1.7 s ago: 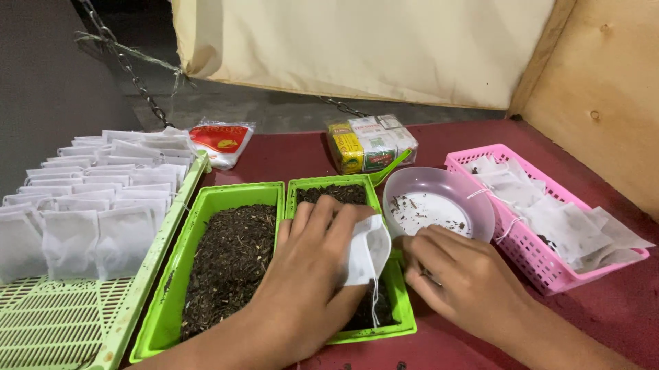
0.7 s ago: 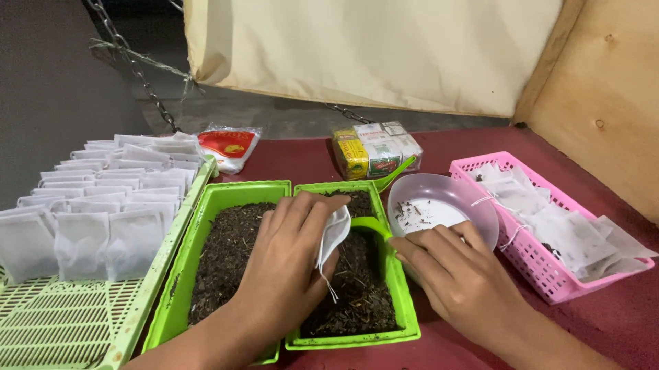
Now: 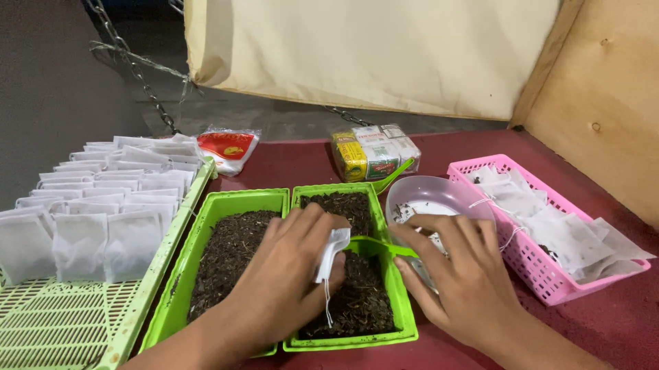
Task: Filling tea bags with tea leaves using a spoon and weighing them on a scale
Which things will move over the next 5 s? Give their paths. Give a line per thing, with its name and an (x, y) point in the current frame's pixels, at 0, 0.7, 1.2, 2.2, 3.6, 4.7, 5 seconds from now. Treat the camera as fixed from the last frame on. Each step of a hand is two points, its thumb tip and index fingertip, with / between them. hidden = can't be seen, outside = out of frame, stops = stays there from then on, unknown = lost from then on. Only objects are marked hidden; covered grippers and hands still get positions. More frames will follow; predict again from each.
white drawstring tea bag: (332, 254) (343, 274) (343, 277) (344, 280) (362, 281) (352, 268) (355, 279)
green plastic spoon: (386, 248) (371, 244) (371, 245) (385, 250) (383, 248) (390, 255) (384, 255)
left hand: (342, 258)/(348, 235) (340, 303)/(363, 237) (338, 307)/(366, 241) (349, 303)/(366, 247) (362, 313)/(373, 252) (346, 296)/(361, 238) (357, 308)/(368, 246)
right hand: (397, 260)/(399, 235) (382, 294)/(358, 262) (380, 298)/(358, 266) (385, 317)/(356, 291) (382, 294)/(376, 282) (396, 264)/(390, 240) (388, 300)/(373, 280)

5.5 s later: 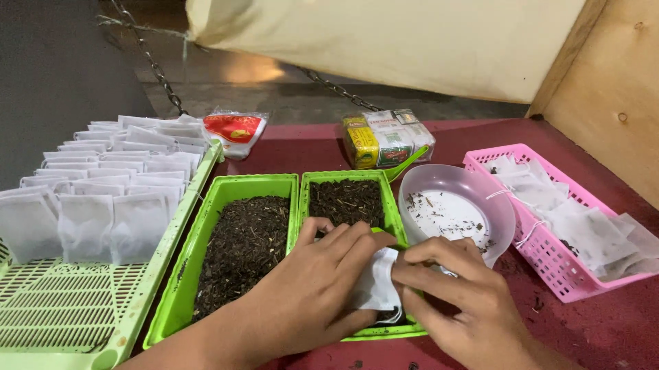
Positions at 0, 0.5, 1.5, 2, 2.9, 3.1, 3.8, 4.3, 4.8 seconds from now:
white drawstring tea bag: (377, 282) (379, 280) (368, 254) (366, 253) (351, 242) (350, 242) (351, 245) (350, 249) (356, 259)
green plastic spoon: (389, 238) (392, 240) (402, 247) (404, 263) (406, 234) (405, 233) (415, 237) (420, 241) (399, 256)
left hand: (381, 312)/(392, 251) (381, 304)/(390, 251) (372, 271)/(375, 224) (372, 273)/(368, 231) (360, 265)/(348, 227) (358, 265)/(348, 229) (357, 266)/(346, 230) (348, 265)/(349, 234) (369, 284)/(356, 256)
right hand: (397, 282)/(392, 278) (393, 294)/(397, 265) (425, 252)/(426, 261) (414, 251)/(438, 267) (419, 238)/(453, 248) (420, 235)/(454, 248) (437, 229)/(468, 240) (457, 223)/(479, 235) (414, 256)/(444, 261)

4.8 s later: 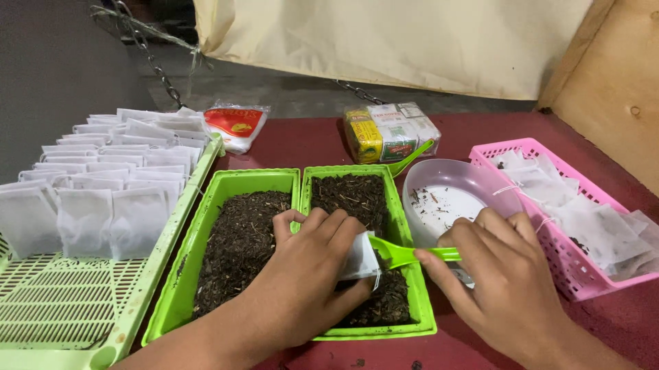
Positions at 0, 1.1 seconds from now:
white drawstring tea bag: (358, 257) (354, 244)
green plastic spoon: (404, 254) (453, 214)
left hand: (372, 283)/(359, 253) (365, 244)/(355, 268)
right hand: (419, 254)/(450, 259) (474, 241)/(501, 249)

